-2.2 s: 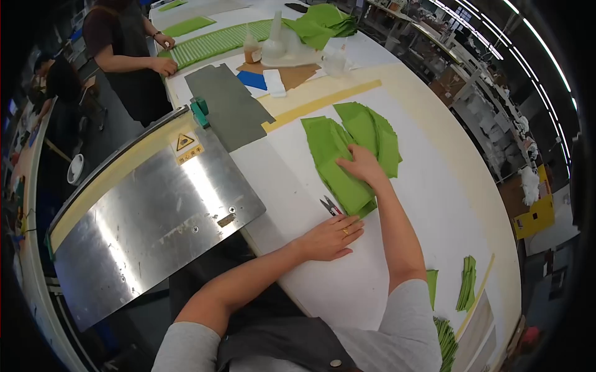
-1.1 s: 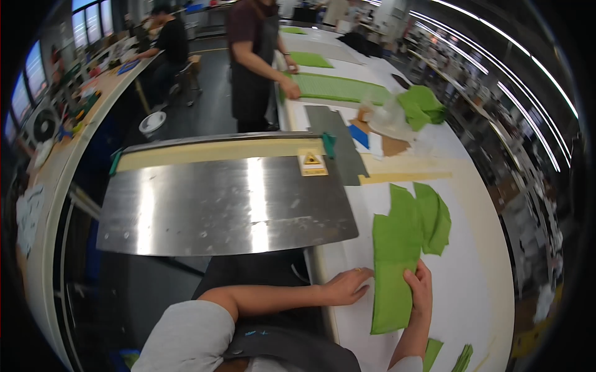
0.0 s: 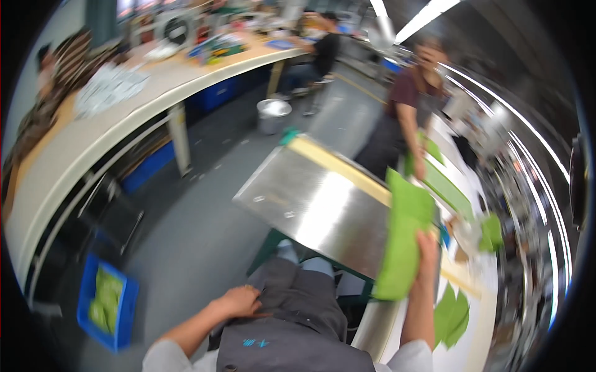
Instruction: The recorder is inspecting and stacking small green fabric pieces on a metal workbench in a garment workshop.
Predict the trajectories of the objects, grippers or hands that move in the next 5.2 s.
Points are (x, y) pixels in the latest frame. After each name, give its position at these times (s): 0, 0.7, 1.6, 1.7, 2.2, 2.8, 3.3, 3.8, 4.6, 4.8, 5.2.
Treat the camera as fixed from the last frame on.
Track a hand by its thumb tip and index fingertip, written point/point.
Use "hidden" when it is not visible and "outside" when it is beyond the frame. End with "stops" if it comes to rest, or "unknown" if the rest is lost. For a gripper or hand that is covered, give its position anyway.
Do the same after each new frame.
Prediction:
stack of plain green fabric rectangles: (403, 234) (341, 207) (325, 188) stops
stack of labeled green fabric rectangles: hidden hidden (278, 193) (242, 172) (369, 230) (365, 229) (350, 223) (359, 226) (363, 222) stops
small green fabric piece: hidden hidden hidden hidden hidden hidden hidden hidden (429, 204) (393, 218) (388, 221)
left hand: (258, 302)/(258, 295) (344, 244)/(334, 219) (275, 169)/(284, 172) (236, 143)/(253, 148) (374, 218)/(358, 213) (344, 235)/(347, 216) (341, 226)/(335, 194) (356, 228)/(348, 201) (333, 232)/(332, 227) (361, 225)/(361, 213) (380, 219)/(385, 203)
right hand: (418, 233)/(417, 224) (368, 241)/(360, 238) (316, 236)/(321, 206) (313, 235)/(316, 205) (399, 206)/(399, 196) (358, 243)/(376, 219) (366, 229)/(374, 214) (383, 225)/(382, 213) (440, 195)/(435, 189) (409, 210)/(408, 206) (398, 225)/(404, 212)

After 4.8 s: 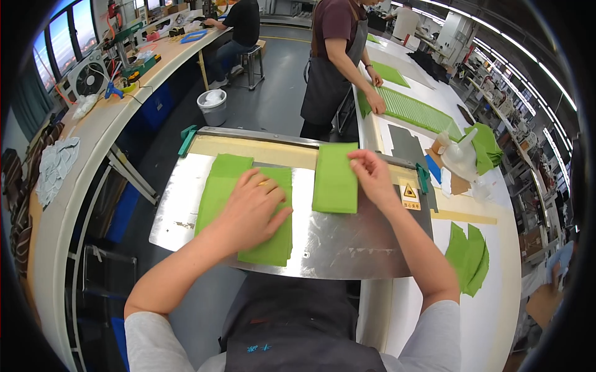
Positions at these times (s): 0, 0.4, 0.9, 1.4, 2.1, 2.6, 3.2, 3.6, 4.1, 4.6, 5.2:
left hand: (286, 211)/(281, 196) (320, 186)/(320, 164) (316, 182)/(318, 160) (318, 184)/(320, 166) (320, 194)/(333, 181) (327, 192)/(323, 163) (320, 191)/(318, 161) (321, 190)/(318, 161) (310, 182)/(318, 162) (320, 190)/(314, 161) (320, 187)/(309, 159)
right hand: (351, 163)/(349, 156) (345, 184)/(347, 166) (344, 186)/(347, 165) (342, 185)/(346, 167) (348, 186)/(343, 169) (349, 184)/(350, 167) (346, 184)/(349, 164) (344, 183)/(349, 165) (344, 183)/(349, 165) (351, 186)/(355, 170) (347, 188)/(353, 167)

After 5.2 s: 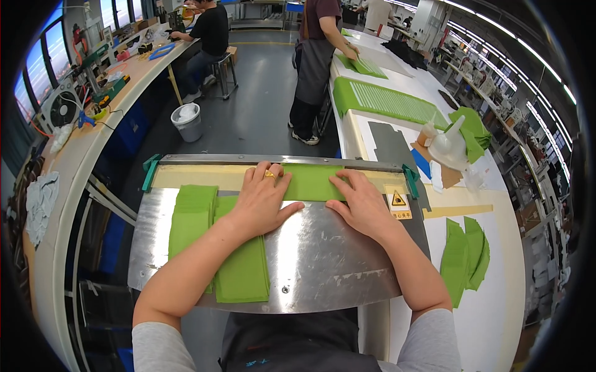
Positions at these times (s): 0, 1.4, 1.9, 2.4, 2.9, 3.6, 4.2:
small green fabric piece: (312, 182) (359, 252) stops
small green fabric piece: hidden (169, 206) (305, 207) (312, 200) (311, 199) (303, 193) (310, 197)
left hand: (300, 206)/(286, 175) (153, 180)/(165, 181) (292, 205)/(289, 191) (297, 206)/(296, 180) (295, 204)/(292, 178) (294, 209)/(308, 195) (303, 211)/(304, 187)
right hand: (330, 203)/(335, 178) (255, 269)/(243, 237) (313, 195)/(310, 187) (326, 205)/(329, 180) (324, 203)/(328, 177) (325, 215)/(334, 206) (327, 205)/(323, 184)

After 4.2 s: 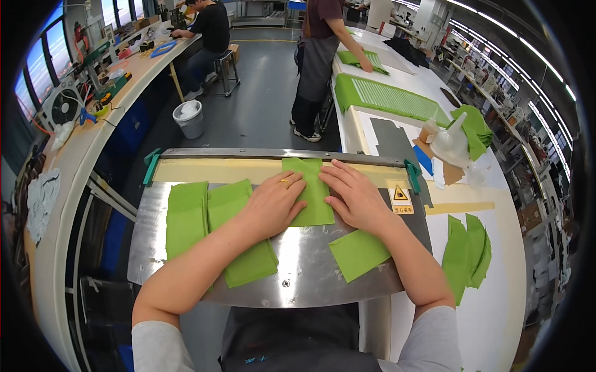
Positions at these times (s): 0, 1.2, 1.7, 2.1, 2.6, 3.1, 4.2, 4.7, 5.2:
stack of labeled green fabric rectangles: (242, 240) (242, 240) (242, 240) (242, 240) (242, 240) (242, 240) (245, 240) (266, 203) (229, 208)
small green fabric piece: (309, 192) (312, 194) (314, 188) (312, 177) (315, 176) (311, 176) (363, 249) stops
small green fabric piece: hidden hidden hidden hidden hidden hidden hidden (245, 179) (279, 194)
left hand: (302, 206)/(304, 182) (304, 208)/(293, 172) (294, 204)/(284, 181) (294, 199)/(284, 170) (292, 197)/(289, 169) (291, 196)/(286, 169) (257, 219)/(241, 221) (246, 160)/(245, 171) (284, 152)/(279, 172)
right hand: (327, 200)/(323, 179) (326, 198)/(329, 173) (328, 202)/(329, 182) (335, 197)/(337, 176) (334, 196)/(340, 170) (332, 196)/(338, 170) (299, 255)/(294, 239) (269, 248)/(259, 209) (289, 241)/(280, 214)

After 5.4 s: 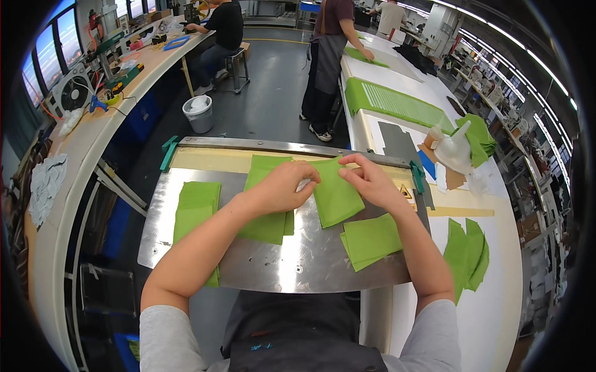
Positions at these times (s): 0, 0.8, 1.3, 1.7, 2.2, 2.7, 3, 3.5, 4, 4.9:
small green fabric piece: (335, 192) (323, 188) (321, 188) (322, 190) (322, 194) (323, 187) (325, 185) (323, 188) (329, 172) (326, 172)
left hand: (318, 185)/(311, 187) (318, 203)/(307, 169) (317, 201)/(304, 164) (316, 198)/(308, 168) (309, 198)/(321, 191) (314, 194)/(308, 166) (317, 193)/(309, 164) (312, 190)/(307, 165) (312, 194)/(303, 166) (310, 188)/(302, 163)
right hand: (339, 176)/(339, 166) (336, 189)/(337, 168) (335, 187)/(336, 166) (334, 186)/(337, 167) (342, 185)/(344, 184) (338, 190)/(337, 171) (337, 190)/(339, 166) (335, 188)/(338, 167) (340, 194)/(349, 178) (338, 190)/(346, 168)

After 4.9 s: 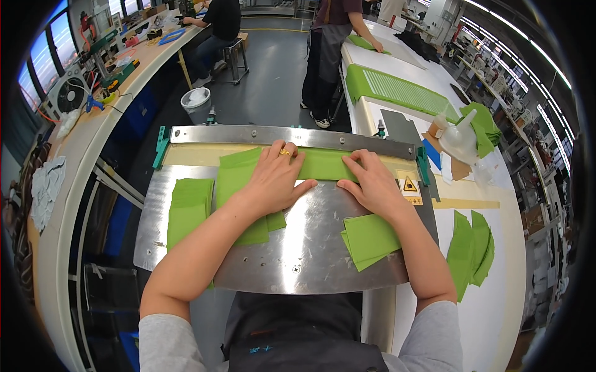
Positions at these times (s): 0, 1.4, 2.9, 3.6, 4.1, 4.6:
small green fabric piece: (326, 165) (367, 238) stops
small green fabric piece: hidden (306, 192) (316, 184) (315, 179) (322, 178) (317, 179)
left hand: (310, 182)/(300, 155) (306, 184)/(301, 171) (307, 186)/(301, 159) (305, 188)/(315, 176) (315, 189)/(307, 159) (309, 188)/(301, 157)
right hand: (339, 184)/(347, 160) (326, 197)/(323, 192) (330, 186)/(334, 161) (334, 183)/(328, 167) (339, 183)/(339, 160) (333, 182)/(334, 158)

